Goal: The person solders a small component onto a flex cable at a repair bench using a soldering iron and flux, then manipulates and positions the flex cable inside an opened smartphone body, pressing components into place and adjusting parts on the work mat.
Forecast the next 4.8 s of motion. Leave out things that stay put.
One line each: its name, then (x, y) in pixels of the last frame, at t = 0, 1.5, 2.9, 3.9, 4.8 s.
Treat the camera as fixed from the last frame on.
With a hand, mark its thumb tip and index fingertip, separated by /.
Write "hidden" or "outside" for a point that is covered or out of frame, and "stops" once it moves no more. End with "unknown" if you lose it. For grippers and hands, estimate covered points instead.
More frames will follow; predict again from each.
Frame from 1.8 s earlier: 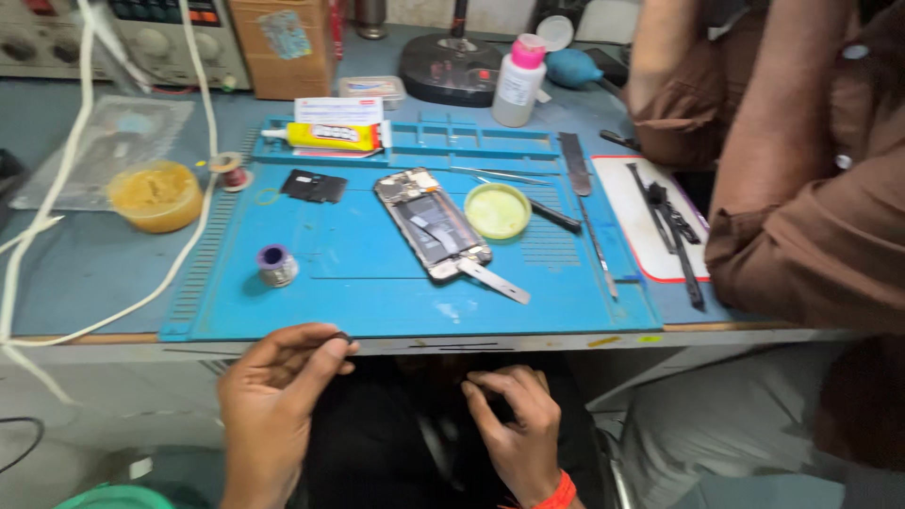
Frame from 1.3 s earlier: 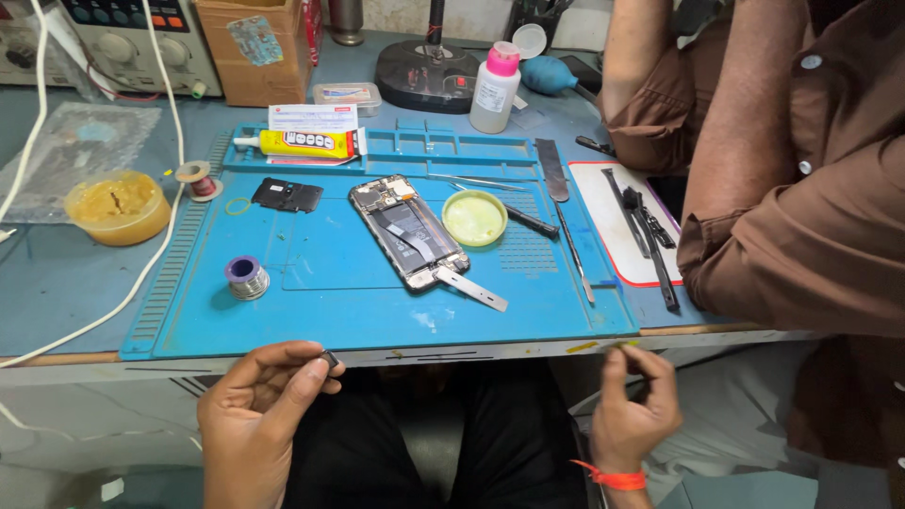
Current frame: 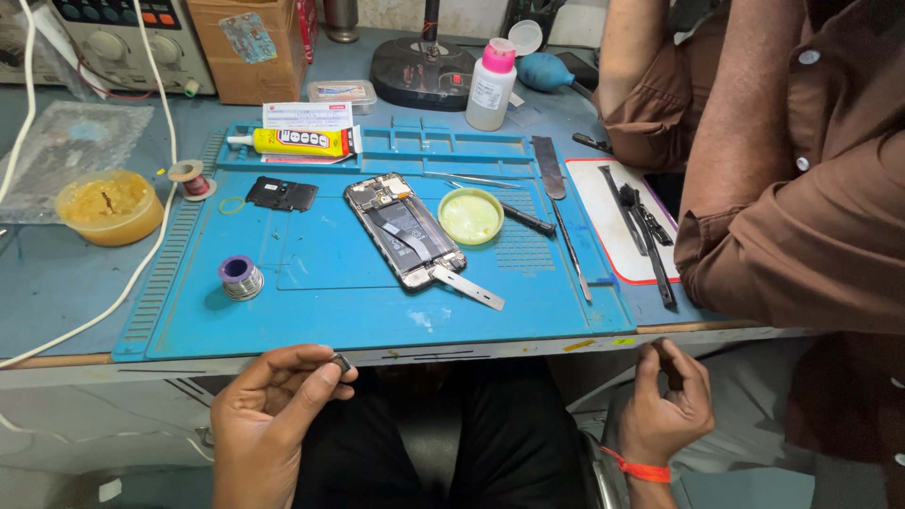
small black phone component: (341, 363) (468, 406) (474, 410) (462, 402) (347, 234)
left hand: (330, 370)/(330, 353) (462, 411)/(456, 396) (460, 416)/(449, 392) (450, 413)/(443, 386) (340, 258)/(314, 214)
right hand: (651, 349)/(662, 343) (649, 342)/(659, 341) (655, 343)/(662, 342) (655, 344)/(660, 344) (470, 250)/(480, 240)

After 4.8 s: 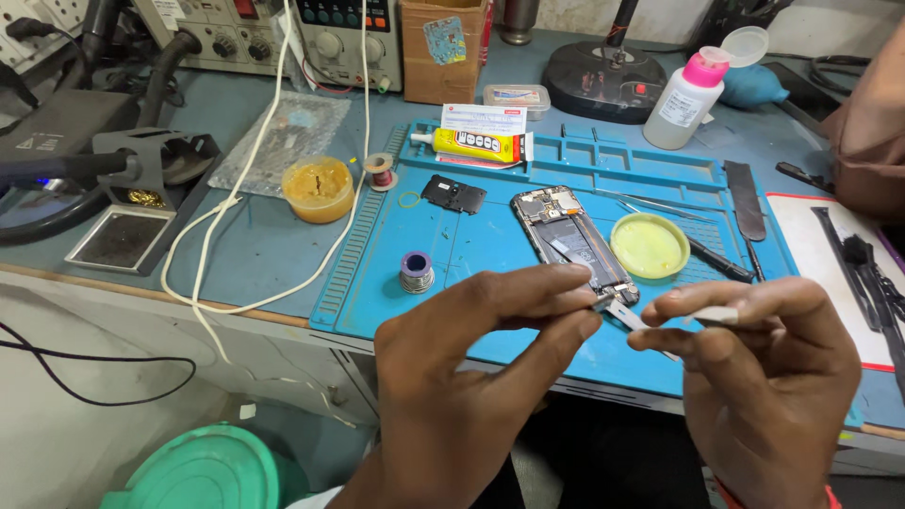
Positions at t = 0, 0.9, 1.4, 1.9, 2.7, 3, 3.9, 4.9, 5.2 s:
small black phone component: (601, 301) (602, 288) (607, 291) (610, 303) (612, 318) (612, 323) (604, 316) (592, 324) (591, 323)
small white tape strip: (714, 315) (646, 308) (616, 314) (617, 316) (619, 333) (618, 352) (610, 325) (600, 324) (601, 328)
left hand: (583, 325)/(567, 272) (587, 300)/(588, 274) (594, 310)/(596, 282) (600, 320)/(603, 294) (610, 342)/(614, 311) (607, 346)/(606, 285) (597, 343)/(597, 314) stops
right hand: (713, 329)/(725, 317) (661, 319)/(663, 307) (633, 329)/(631, 308) (628, 331)/(627, 306) (625, 346)/(618, 315) (629, 350)/(619, 334) (624, 337)/(633, 305) (611, 327)/(602, 326) (611, 323)/(604, 317)

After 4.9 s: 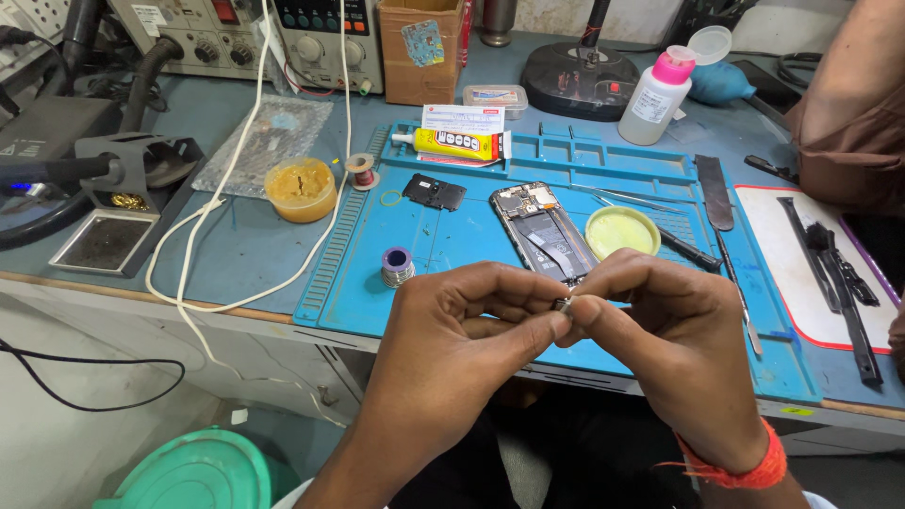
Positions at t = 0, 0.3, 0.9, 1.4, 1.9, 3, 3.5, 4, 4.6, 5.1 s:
small black phone component: (560, 304) (559, 303) (557, 297) hidden hidden hidden (551, 318) (561, 324) hidden hidden
small white tape strip: (567, 304) (569, 307) (565, 305) (548, 297) (543, 293) (544, 297) (552, 318) (564, 326) (535, 309) (537, 306)
left hand: (556, 322)/(560, 297) (558, 324)/(563, 297) (547, 311)/(556, 291) (534, 297)/(540, 288) (528, 296)/(531, 291) (532, 314)/(536, 298) (545, 333)/(540, 307) (551, 344)/(546, 318) (521, 313)/(529, 307) (528, 315)/(533, 310)
right hand: (578, 307)/(570, 307) (578, 303)/(573, 298) (577, 315)/(567, 302) (569, 308)/(557, 300) (551, 314)/(543, 313) (546, 322)/(558, 290) (559, 328)/(568, 303) (563, 334)/(572, 311) (571, 319)/(571, 298) (547, 324)/(548, 308)

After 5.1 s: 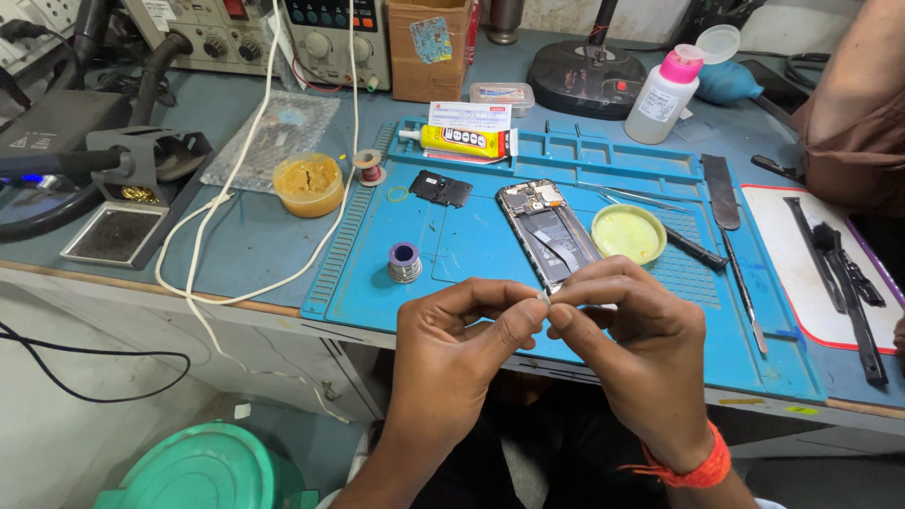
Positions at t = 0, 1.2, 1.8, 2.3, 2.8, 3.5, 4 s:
left hand: (536, 307)/(541, 302) (521, 298)/(534, 292) (526, 299)/(533, 297) (518, 295)/(526, 297) (514, 294)/(528, 285) (521, 302)/(519, 307) (525, 313)/(528, 310)
right hand: (555, 317)/(555, 301) (557, 296)/(553, 263) (577, 286)/(553, 277) (549, 320)/(535, 282) (544, 315)/(534, 287) (550, 311)/(536, 297) (555, 314)/(543, 299)

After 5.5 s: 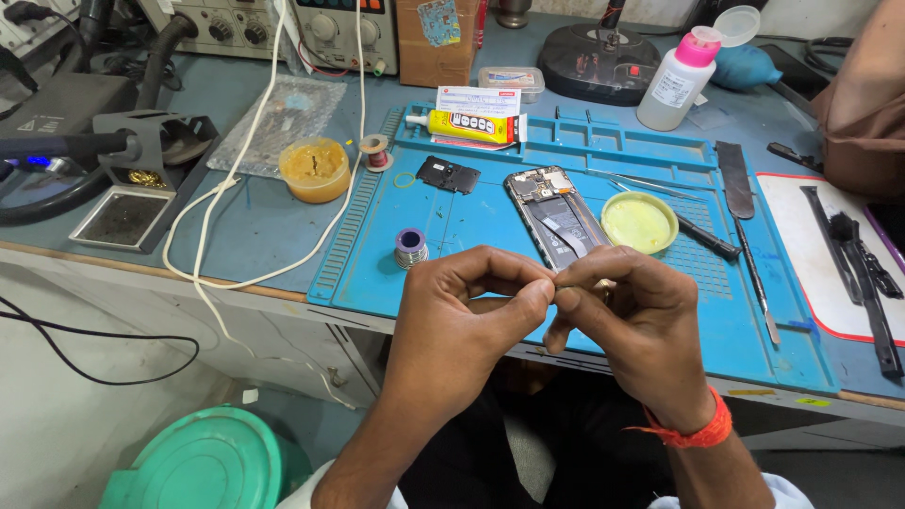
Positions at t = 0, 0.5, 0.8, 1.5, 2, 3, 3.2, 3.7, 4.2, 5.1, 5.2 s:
small black phone component: hidden hidden (547, 285) (530, 278) (536, 265) (547, 242) (550, 243) hidden hidden hidden hidden
left hand: (546, 289)/(550, 283) (538, 293)/(543, 286) (494, 258)/(520, 267) (516, 277)/(515, 257) (520, 272)/(525, 256) (505, 317)/(509, 295) (491, 304)/(493, 285) (525, 250)/(526, 222) (491, 261)/(490, 238) (491, 303)/(486, 278) (494, 306)/(492, 283)
right hand: (564, 295)/(562, 282) (563, 295)/(563, 285) (565, 294)/(566, 279) (555, 275)/(545, 238) (542, 277)/(541, 248) (560, 247)/(556, 230) (561, 250)/(555, 232) (538, 248)/(523, 227) (528, 280)/(516, 270) (509, 300)/(508, 287) (508, 297)/(505, 287)

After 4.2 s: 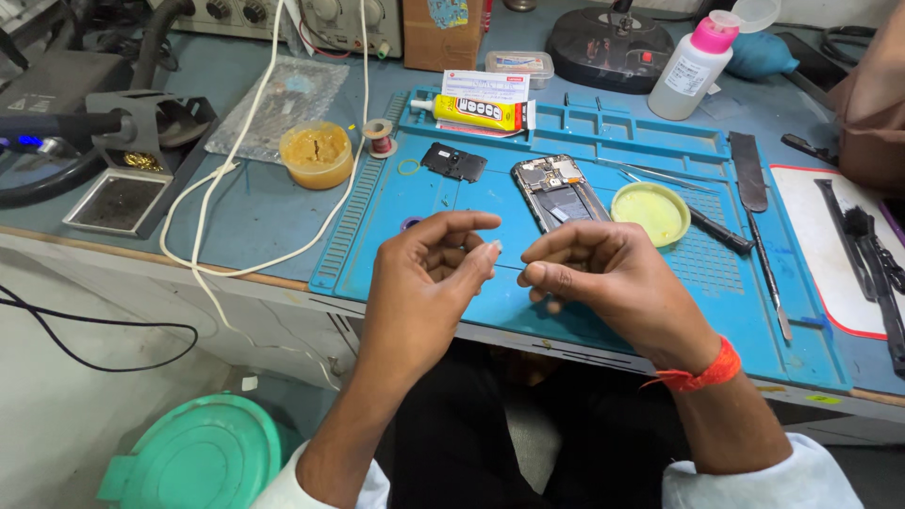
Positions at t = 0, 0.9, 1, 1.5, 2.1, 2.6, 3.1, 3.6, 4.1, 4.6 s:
flat metal blade: hidden hidden hidden hidden hidden (623, 282) (598, 266) (547, 276) stops
left hand: (500, 251)/(500, 227) (499, 295)/(494, 269) (502, 298)/(499, 274) (497, 283)/(493, 282) (501, 289)/(497, 281) (489, 300)/(486, 283) (493, 298)/(488, 283) (494, 288)/(490, 287) (488, 293)/(479, 273) (487, 279)/(481, 274)
right hand: (538, 272)/(526, 261) (517, 293)/(516, 279) (517, 290)/(513, 278) (536, 283)/(533, 260) (524, 296)/(523, 288) (620, 304)/(638, 280) (599, 302)/(589, 257) (559, 291)/(555, 270) (554, 293)/(548, 265) (555, 293)/(548, 264)

